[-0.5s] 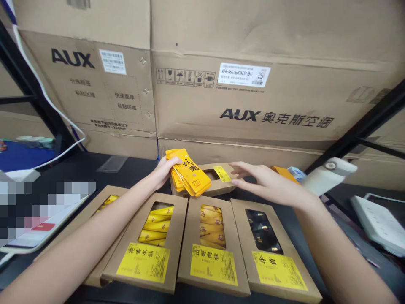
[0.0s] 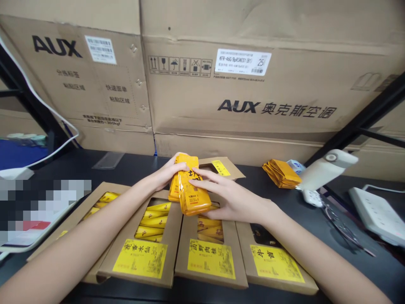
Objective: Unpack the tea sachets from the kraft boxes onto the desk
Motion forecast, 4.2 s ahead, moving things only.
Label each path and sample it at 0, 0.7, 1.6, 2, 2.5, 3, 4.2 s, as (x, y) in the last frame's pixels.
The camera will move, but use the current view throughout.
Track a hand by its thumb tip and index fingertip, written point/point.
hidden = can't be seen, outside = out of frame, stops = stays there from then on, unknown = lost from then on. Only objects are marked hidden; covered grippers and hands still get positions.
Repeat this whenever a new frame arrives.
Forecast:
bunch of orange tea sachets: (190, 186) (197, 178) (197, 187) (195, 190) (194, 188) (192, 190) (201, 171)
left hand: (190, 168)/(193, 159) (197, 165)/(197, 154) (202, 168)/(202, 157) (201, 166)/(195, 166) (195, 159)/(195, 159) (200, 160)/(198, 168) (190, 151)/(186, 154)
right hand: (207, 212)/(188, 183) (210, 200)/(209, 186) (202, 218)/(196, 192) (202, 220)/(193, 194) (202, 216)/(202, 199) (200, 215)/(205, 201) (209, 193)/(208, 154)

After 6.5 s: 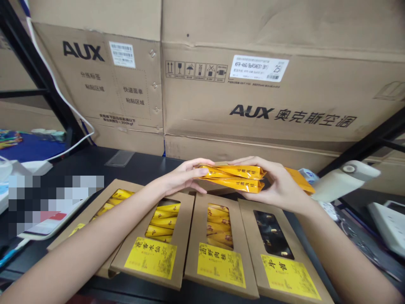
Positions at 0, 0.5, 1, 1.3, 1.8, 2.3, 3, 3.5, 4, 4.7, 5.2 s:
bunch of orange tea sachets: (232, 177) (231, 178) (231, 181) (229, 181) (229, 182) (227, 182) (226, 183) (227, 183) (277, 158) (270, 174) (271, 178)
left hand: (210, 172)/(216, 165) (208, 181)/(214, 167) (209, 172)/(213, 169) (210, 184)/(213, 170) (209, 181)/(212, 169) (207, 181)/(212, 166) (210, 174)/(213, 164) (208, 167)/(214, 161) (207, 167)/(204, 165) (204, 168)/(202, 165) (202, 167)/(202, 167)
right hand: (240, 192)/(233, 168) (239, 193)/(234, 168) (237, 194)/(231, 169) (237, 196)/(231, 171) (238, 195)/(232, 171) (235, 197)/(231, 171) (231, 200)/(227, 173) (234, 198)/(229, 173) (277, 162)/(283, 155) (271, 180)/(271, 168) (272, 189)/(271, 174)

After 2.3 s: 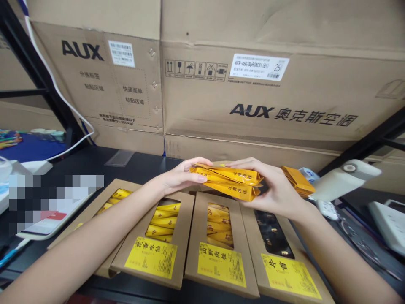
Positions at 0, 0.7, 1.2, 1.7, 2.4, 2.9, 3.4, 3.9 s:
bunch of orange tea sachets: (228, 182) (226, 183) (228, 182) (283, 157) (273, 173) (275, 178) (271, 179) (275, 181)
left hand: (207, 180)/(212, 166) (210, 173)/(214, 163) (208, 166)/(214, 161) (207, 166)/(204, 164) (204, 167)/(202, 165) stops
right hand: (236, 197)/(231, 170) (232, 199)/(227, 173) (234, 198)/(229, 172) (278, 161)/(284, 154) (271, 179)/(272, 167) (273, 189)/(271, 173) (271, 194)/(267, 178) (258, 180)/(266, 169)

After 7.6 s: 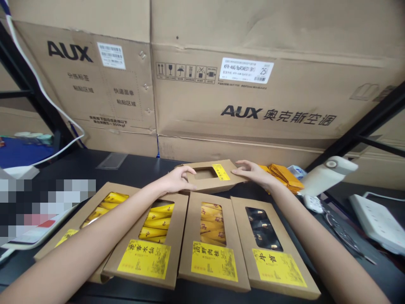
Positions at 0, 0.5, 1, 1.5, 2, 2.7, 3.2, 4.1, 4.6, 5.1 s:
empty kraft window box with yellow label: (211, 176) (205, 160) (212, 165) (224, 164) (213, 166) (227, 190) (227, 184) (229, 195) (232, 217) (232, 211)
left hand: (197, 189)/(196, 176) (196, 165)/(192, 156) (194, 160)/(192, 156) (203, 180)/(203, 163) (193, 174)/(200, 173) (190, 180)/(207, 179) (195, 172)/(191, 157) (201, 173)/(202, 174) (202, 180)/(204, 179) (202, 176)/(204, 173)
right hand: (233, 171)/(235, 163) (243, 157)/(240, 155) (235, 171)/(241, 167) (233, 173)/(237, 170) (277, 137)/(274, 148) (230, 171)/(227, 173) (232, 167)/(228, 167) (234, 173)/(230, 176) (231, 178)/(223, 181) (237, 176)/(229, 177)

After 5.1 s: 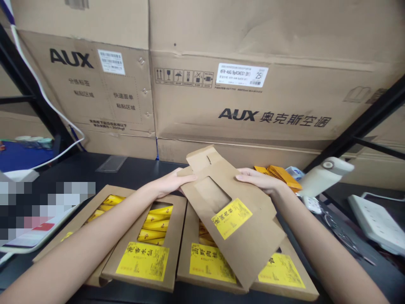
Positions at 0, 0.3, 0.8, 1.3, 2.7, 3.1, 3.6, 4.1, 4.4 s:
empty kraft window box with yellow label: (229, 212) (227, 199) (222, 187) (207, 181) (85, 164) (90, 165) (91, 164) (91, 168) (89, 169)
left hand: (200, 178)/(202, 175) (198, 172)/(199, 170) (198, 171)/(198, 167) (190, 165)/(193, 161) (81, 166)/(27, 153) (80, 168)/(69, 165) (106, 155)/(95, 149) (120, 167)/(113, 158) (121, 167)/(113, 158)
right hand: (234, 178)/(227, 179) (246, 188)/(237, 186) (241, 182)/(230, 177) (230, 165)/(225, 178) (226, 185)/(222, 187) (228, 185)/(224, 186) (228, 186)/(224, 186) (227, 185)/(223, 186) (228, 188)/(222, 186)

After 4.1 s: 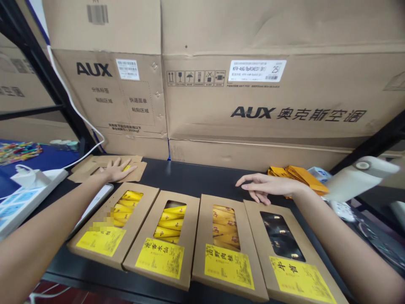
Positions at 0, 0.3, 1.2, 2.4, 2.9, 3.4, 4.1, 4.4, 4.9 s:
kraft box of black sachets: (287, 251) (287, 251) (290, 253) (271, 221) (269, 215) (261, 204) (258, 200) (254, 198) (242, 192)
left hand: (135, 167)/(129, 159) (136, 167)/(129, 159) (147, 142)/(144, 142) (229, 207)/(226, 197) (229, 207)/(226, 197) (230, 207)/(226, 198) (218, 179)/(217, 179) (222, 185)/(216, 176) (223, 189)/(219, 177)
right hand: (242, 187)/(237, 188) (242, 190)/(235, 188) (257, 214)/(239, 198) (255, 197)/(247, 187) (256, 188)/(257, 184) (262, 184)/(267, 195) (273, 179)/(273, 185) (270, 180)/(267, 183) (270, 178)/(277, 192)

